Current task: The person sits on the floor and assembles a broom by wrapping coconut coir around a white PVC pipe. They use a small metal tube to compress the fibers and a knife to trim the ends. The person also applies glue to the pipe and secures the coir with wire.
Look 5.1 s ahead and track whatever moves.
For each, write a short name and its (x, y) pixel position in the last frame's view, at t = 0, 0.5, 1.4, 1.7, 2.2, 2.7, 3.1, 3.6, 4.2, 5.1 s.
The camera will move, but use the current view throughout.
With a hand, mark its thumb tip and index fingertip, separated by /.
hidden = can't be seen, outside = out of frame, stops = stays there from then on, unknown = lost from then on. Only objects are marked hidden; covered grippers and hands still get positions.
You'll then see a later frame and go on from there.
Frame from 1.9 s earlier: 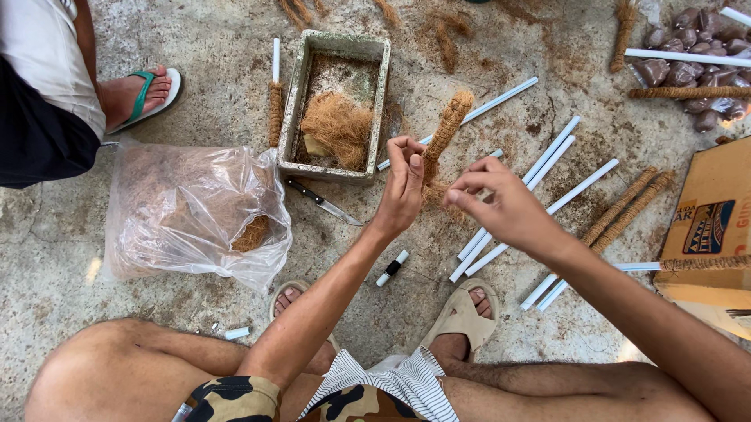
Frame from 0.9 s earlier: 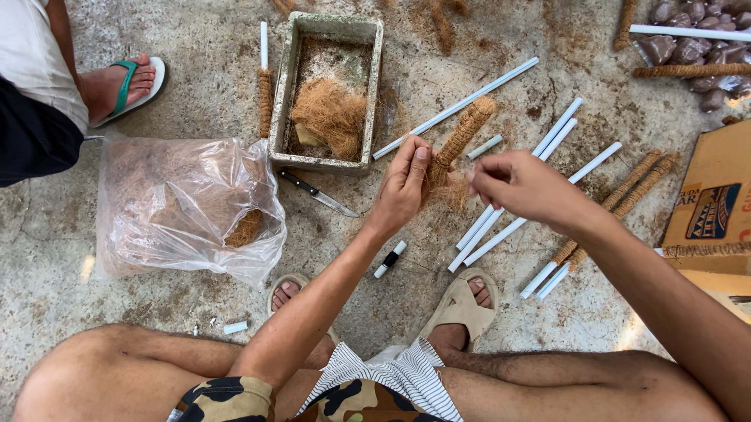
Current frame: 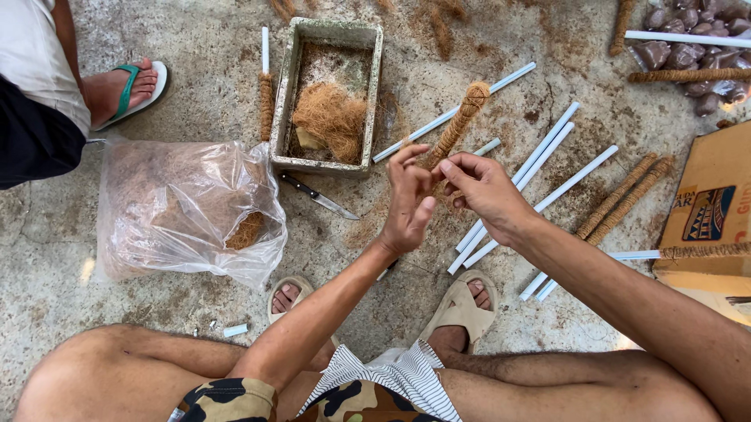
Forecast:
white PVC pipe wrapped in coir: (432, 166) (430, 174) (436, 182) (427, 176) (418, 160) (407, 153) (403, 151) (437, 163) (447, 166) (435, 176)
left hand: (428, 187)/(427, 182) (434, 159)/(433, 172) (437, 168)/(444, 173) (431, 157)/(439, 163) (420, 146)/(429, 148) (402, 140)/(412, 144) (405, 136)/(413, 148) (429, 158)/(434, 169) (463, 206)/(457, 219) (440, 168)/(442, 165)
right hand: (444, 167)/(435, 176) (435, 178)/(428, 183) (430, 199)/(424, 205) (453, 189)/(448, 192) (466, 160)/(461, 159) (446, 182)/(448, 182) (451, 173)/(454, 179) (464, 132)/(460, 140) (454, 155)/(443, 165) (435, 194)/(429, 201)

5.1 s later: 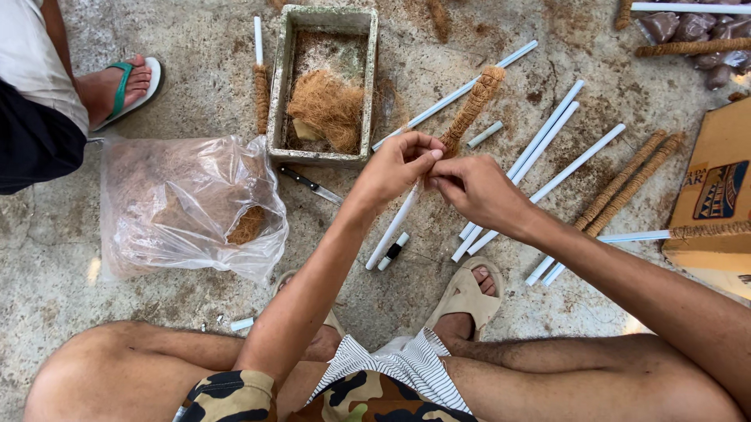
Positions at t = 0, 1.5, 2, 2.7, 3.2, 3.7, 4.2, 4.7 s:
white PVC pipe wrapped in coir: (435, 162) (443, 165) (442, 165) (441, 168) (439, 174) (422, 142) (353, 154) (316, 165)
left hand: (440, 154)/(443, 151) (437, 153)/(437, 143) (434, 156)/(436, 144) (431, 156)/(433, 147) (441, 158)/(444, 152) (401, 109)/(408, 102) (326, 125)/(332, 115) (284, 129)/(292, 119)
right hand: (436, 181)/(430, 188) (442, 147)/(445, 146) (445, 148)/(442, 146) (446, 155)/(439, 154) (454, 152)/(443, 156) (441, 98)/(430, 79) (348, 120)/(339, 95) (301, 137)/(284, 114)

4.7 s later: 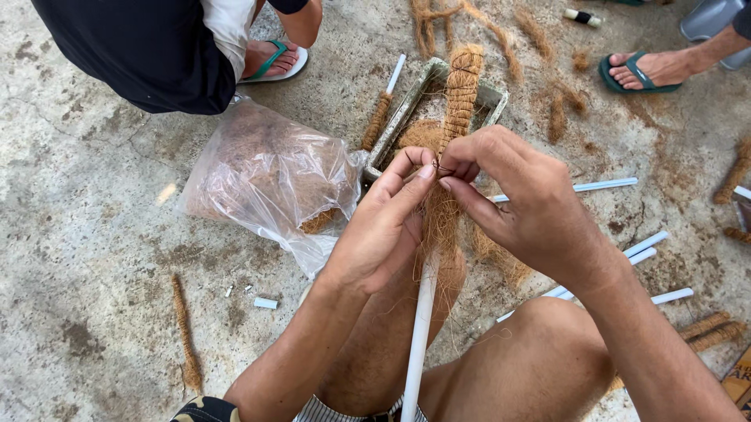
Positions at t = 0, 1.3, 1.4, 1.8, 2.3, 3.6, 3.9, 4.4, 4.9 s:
left hand: (427, 170)/(434, 163) (414, 163)/(413, 158) (414, 164)/(410, 159) (416, 159)/(404, 140) (412, 155)/(401, 132) (430, 167)/(394, 144) (430, 167)/(407, 131) (423, 164)/(426, 135) (423, 164)/(431, 152)
right hand: (445, 185)/(446, 162) (466, 169)/(463, 164) (466, 169)/(462, 164) (457, 174)/(455, 173) (462, 175)/(456, 174) (435, 173)/(437, 167) (442, 166)/(446, 162) (445, 162)/(445, 148) (451, 161)/(449, 150)

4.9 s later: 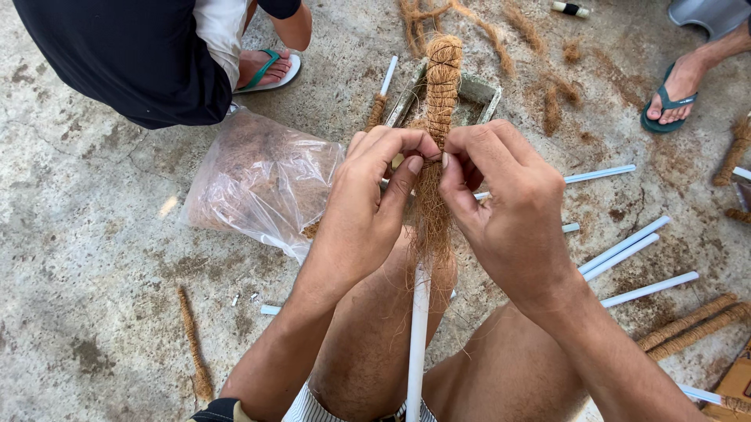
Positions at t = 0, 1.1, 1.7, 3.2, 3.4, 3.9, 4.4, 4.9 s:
white PVC pipe wrapped in coir: (431, 211) (438, 211) (440, 216) (414, 216) (420, 218) (445, 211) (361, 203) (391, 206)
left hand: (421, 162)/(428, 150) (429, 158)/(428, 163) (434, 157)/(426, 164) (382, 147)/(430, 142) (401, 164)/(444, 155) (409, 177)/(467, 177) (334, 176)/(369, 213) (377, 193)/(400, 207)
right hand: (449, 157)/(446, 146) (452, 173)/(457, 148) (454, 168)/(451, 153) (491, 159)/(496, 157) (497, 169)/(496, 159) (576, 190)/(549, 176) (642, 253)/(615, 240) (466, 264)/(489, 240)

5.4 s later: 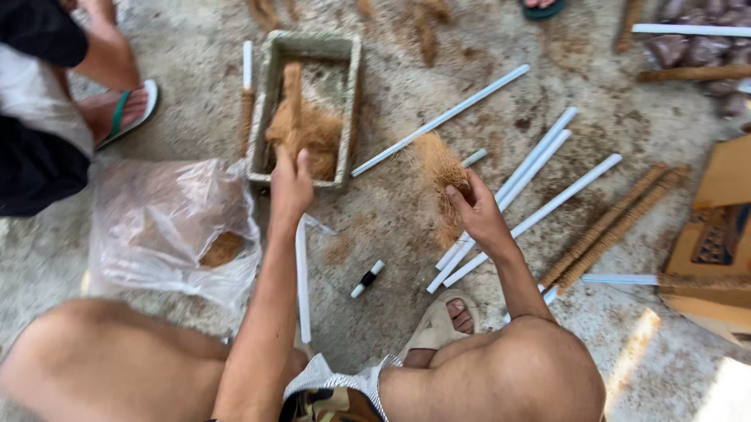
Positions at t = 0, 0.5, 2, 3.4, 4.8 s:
white PVC pipe wrapped in coir: (293, 182) (258, 207) stops
loose clump of coconut coir: (444, 182) (419, 153) (383, 122) (332, 149) (324, 153)
left hand: (302, 151)/(290, 141) (409, 174)/(385, 129) (400, 128)/(382, 117) (307, 112)/(326, 113) (282, 103)/(302, 110)
right hand: (446, 189)/(444, 173) (434, 178)/(433, 173) (410, 137)/(413, 119) (384, 209)/(378, 191) (403, 236)/(393, 209)

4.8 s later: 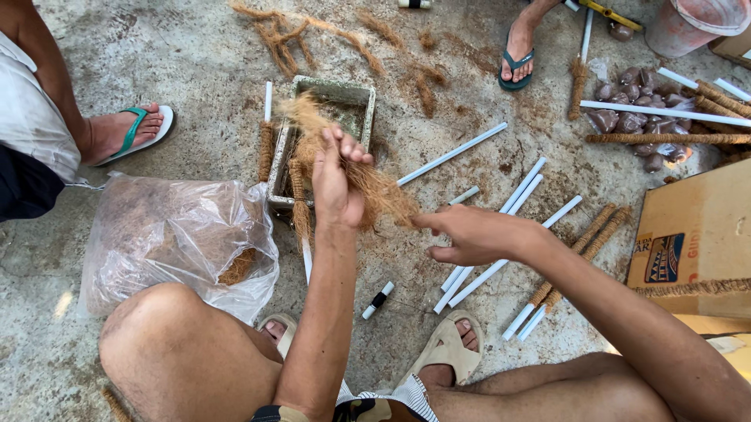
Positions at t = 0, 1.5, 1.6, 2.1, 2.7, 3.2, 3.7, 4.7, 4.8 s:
loose clump of coconut coir: (358, 176) (375, 126) (339, 146) (328, 131) (313, 136) (324, 131) (317, 140) (391, 147) (366, 177)
left hand: (324, 131)/(342, 138) (363, 155)/(368, 148) (336, 150)/(340, 138) (338, 147)/(343, 132) (318, 138)/(324, 129) (364, 151)/(347, 135) (324, 133)/(350, 145) (355, 167)/(389, 153) (352, 166)/(386, 151)
right hand: (427, 251)/(414, 228) (402, 124)/(382, 98) (395, 131)/(376, 99) (350, 169)/(349, 157) (371, 164)/(379, 161) (379, 160)/(375, 155) (376, 187)/(380, 186) (374, 167)/(376, 139) (384, 173)/(372, 141)

